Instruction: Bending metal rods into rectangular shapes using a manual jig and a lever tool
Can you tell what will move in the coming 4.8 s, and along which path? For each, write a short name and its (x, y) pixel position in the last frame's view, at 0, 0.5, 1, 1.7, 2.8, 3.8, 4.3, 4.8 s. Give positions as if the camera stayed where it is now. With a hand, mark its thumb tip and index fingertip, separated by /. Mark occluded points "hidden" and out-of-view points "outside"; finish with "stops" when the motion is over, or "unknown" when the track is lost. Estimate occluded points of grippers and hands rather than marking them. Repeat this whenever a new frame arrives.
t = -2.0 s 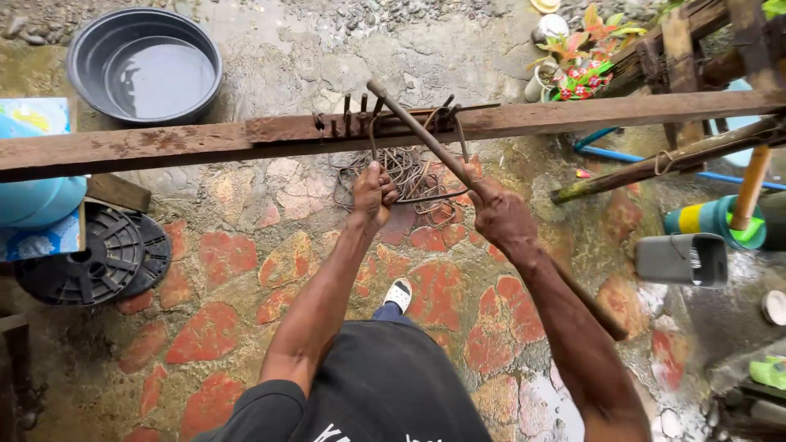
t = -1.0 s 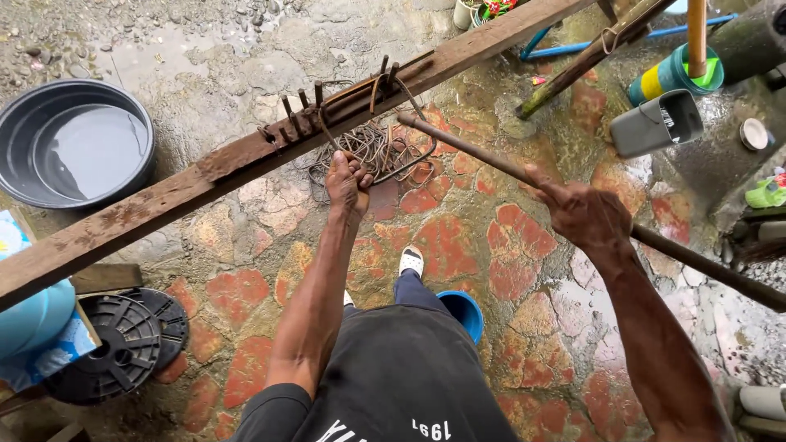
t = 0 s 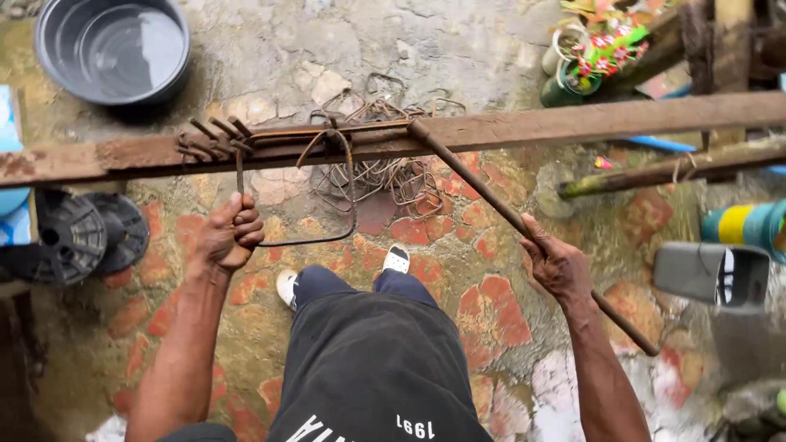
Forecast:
long rusty metal pipe lever: (534, 238) (549, 182) (545, 136) (525, 122) (515, 122) (502, 125) (500, 140) (488, 214)
right hand: (525, 245)/(525, 220) (546, 194)/(537, 176) (548, 137)/(554, 128) (515, 125)/(521, 112) (506, 131)/(510, 110) (614, 134)/(638, 134) (600, 161)/(627, 164) (550, 301)/(571, 315)

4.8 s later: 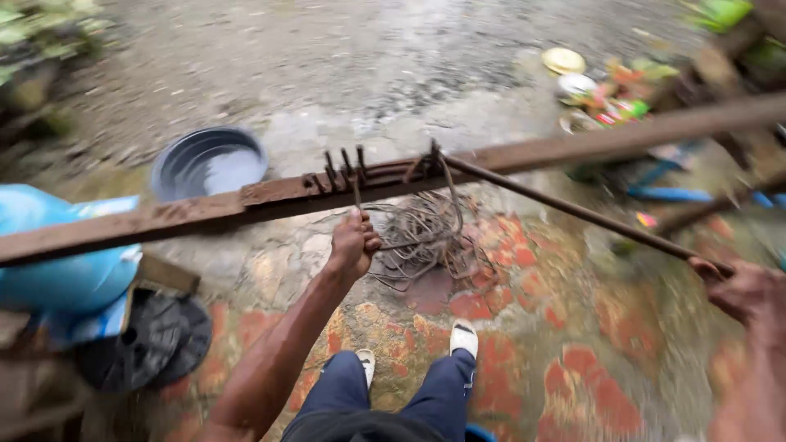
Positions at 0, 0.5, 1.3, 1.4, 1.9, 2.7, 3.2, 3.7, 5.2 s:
long rusty metal pipe lever: (583, 214) (531, 296) (549, 274) (551, 284) (544, 304) (494, 302) (491, 302) (498, 307) (525, 308)
left hand: (353, 206)/(365, 214) (388, 212)/(388, 207) (363, 200)/(372, 208) (362, 199)/(374, 206) (354, 183)/(366, 205) (354, 183)/(366, 206) (353, 194)/(354, 219) (355, 203)/(350, 222) (357, 191)/(369, 212)
right hand: (686, 275)/(714, 296) (577, 394)/outside (629, 372)/(655, 429) (626, 367)/(656, 425) (631, 409)/outside outside (555, 431)/outside (567, 431)/(570, 434) (584, 428)/outside

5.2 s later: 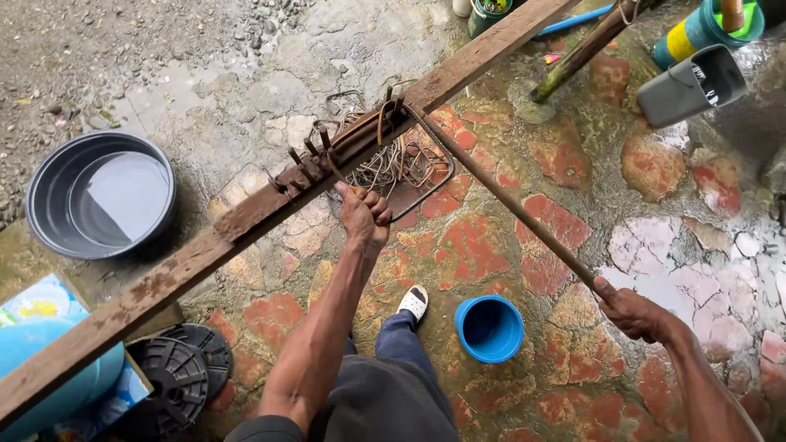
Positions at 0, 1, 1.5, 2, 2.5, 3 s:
long rusty metal pipe lever: (516, 209) (450, 266) (450, 258) (452, 262) (396, 272) (404, 270)
left hand: (336, 181)/(360, 198) (338, 190)/(368, 204) (340, 187)/(363, 206) (340, 182)/(361, 201) (345, 186)/(357, 209) (355, 189)/(365, 207)
right hand: (593, 282)/(617, 311) (476, 394)/(481, 423) (470, 391)/(477, 414) (488, 392)/(498, 417) (366, 422)/(376, 436) (392, 345)/(396, 362)

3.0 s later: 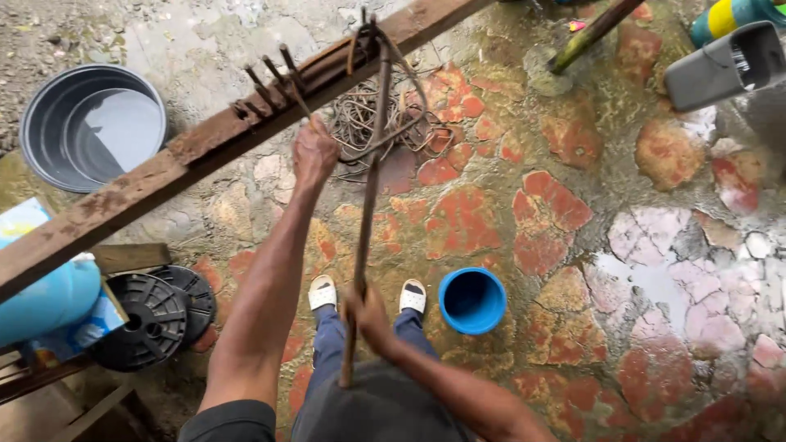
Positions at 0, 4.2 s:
long rusty metal pipe lever: (366, 215) (489, 178)
metal rod bent into a rectangle: (364, 98) (341, 138)
left hand: (318, 119)/(331, 144) (290, 173)/(313, 165)
right hand: (344, 288)/(347, 305) (516, 191)/(525, 198)

